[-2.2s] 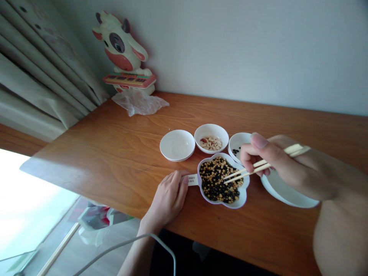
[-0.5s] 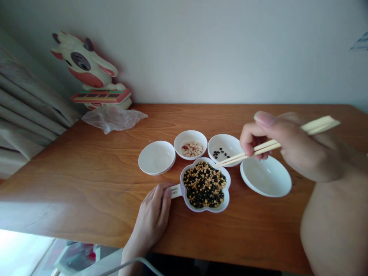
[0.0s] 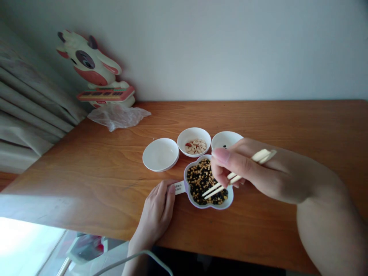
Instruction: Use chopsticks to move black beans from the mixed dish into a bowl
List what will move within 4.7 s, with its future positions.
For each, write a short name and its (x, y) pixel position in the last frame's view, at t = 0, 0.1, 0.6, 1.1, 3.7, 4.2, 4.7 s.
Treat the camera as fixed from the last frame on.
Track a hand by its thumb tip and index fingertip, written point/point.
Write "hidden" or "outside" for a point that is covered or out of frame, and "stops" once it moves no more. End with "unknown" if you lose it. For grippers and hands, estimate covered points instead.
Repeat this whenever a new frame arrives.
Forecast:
pair of wooden chopsticks: (236, 176) (230, 179) (226, 174) (220, 176) (249, 163) (243, 160) (242, 163)
right hand: (218, 157)/(229, 188) (212, 164)/(225, 190) (212, 161)/(224, 188) (206, 160)/(220, 187) (237, 144)/(242, 175) (231, 145)/(236, 170) (230, 142)/(237, 172)

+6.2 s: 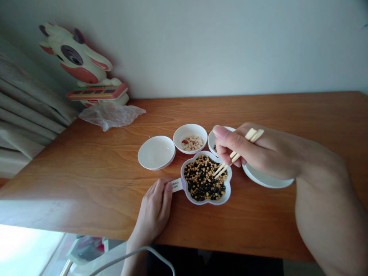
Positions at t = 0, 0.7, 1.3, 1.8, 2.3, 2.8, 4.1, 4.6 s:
pair of wooden chopsticks: (236, 155) (236, 157) (237, 155) (284, 123) (290, 123) (238, 161) (233, 161) (229, 164)
right hand: (220, 138)/(232, 167) (221, 138)/(229, 167) (221, 137)/(231, 167) (292, 79)/(266, 132) (307, 78)/(272, 132) (221, 141)/(228, 174) (216, 141)/(223, 172) (211, 148)/(222, 176)

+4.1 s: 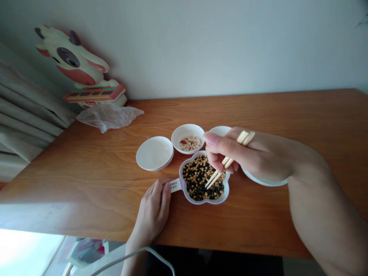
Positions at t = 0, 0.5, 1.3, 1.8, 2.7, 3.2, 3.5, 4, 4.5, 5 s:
pair of wooden chopsticks: (228, 160) (224, 164) (224, 164) (218, 167) (276, 118) (278, 121) (238, 145) (218, 166) (214, 167) (248, 139)
right hand: (211, 141)/(219, 172) (206, 148)/(218, 176) (207, 143)/(217, 178) (201, 146)/(214, 179) (280, 74)/(261, 132) (282, 77)/(260, 137) (225, 119)/(231, 161) (203, 144)/(214, 178) (199, 151)/(211, 179) (239, 109)/(240, 156)

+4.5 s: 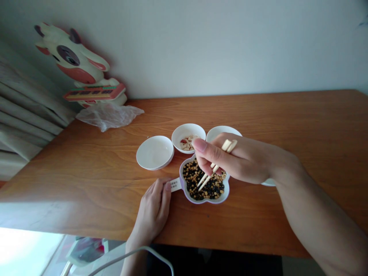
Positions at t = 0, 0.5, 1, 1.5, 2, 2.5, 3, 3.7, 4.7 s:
pair of wooden chopsticks: (216, 166) (250, 138) (264, 119) (249, 124) (248, 124) (248, 123) (254, 146) (220, 169) (212, 171)
black bean: hidden (205, 171) (227, 146) (227, 147) hidden hidden hidden hidden hidden
right hand: (201, 150)/(212, 178) (241, 107)/(241, 155) (261, 89)/(252, 126) (242, 103)/(241, 129) (240, 103)/(241, 129) (238, 106)/(241, 130) (258, 111)/(251, 159) (209, 152)/(219, 182) (196, 153)/(214, 185)

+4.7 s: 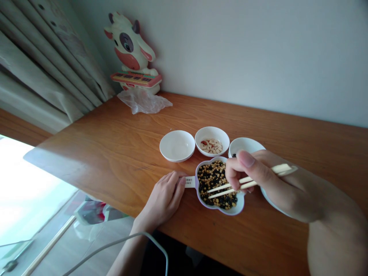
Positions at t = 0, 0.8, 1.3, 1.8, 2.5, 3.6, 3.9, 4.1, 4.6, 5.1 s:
pair of wooden chopsticks: (248, 182) (293, 165) (298, 168) (304, 170) (250, 181) (299, 169) (312, 166) (288, 177) (254, 188) (248, 188)
right hand: (239, 159)/(243, 196) (313, 131)/(286, 175) unknown

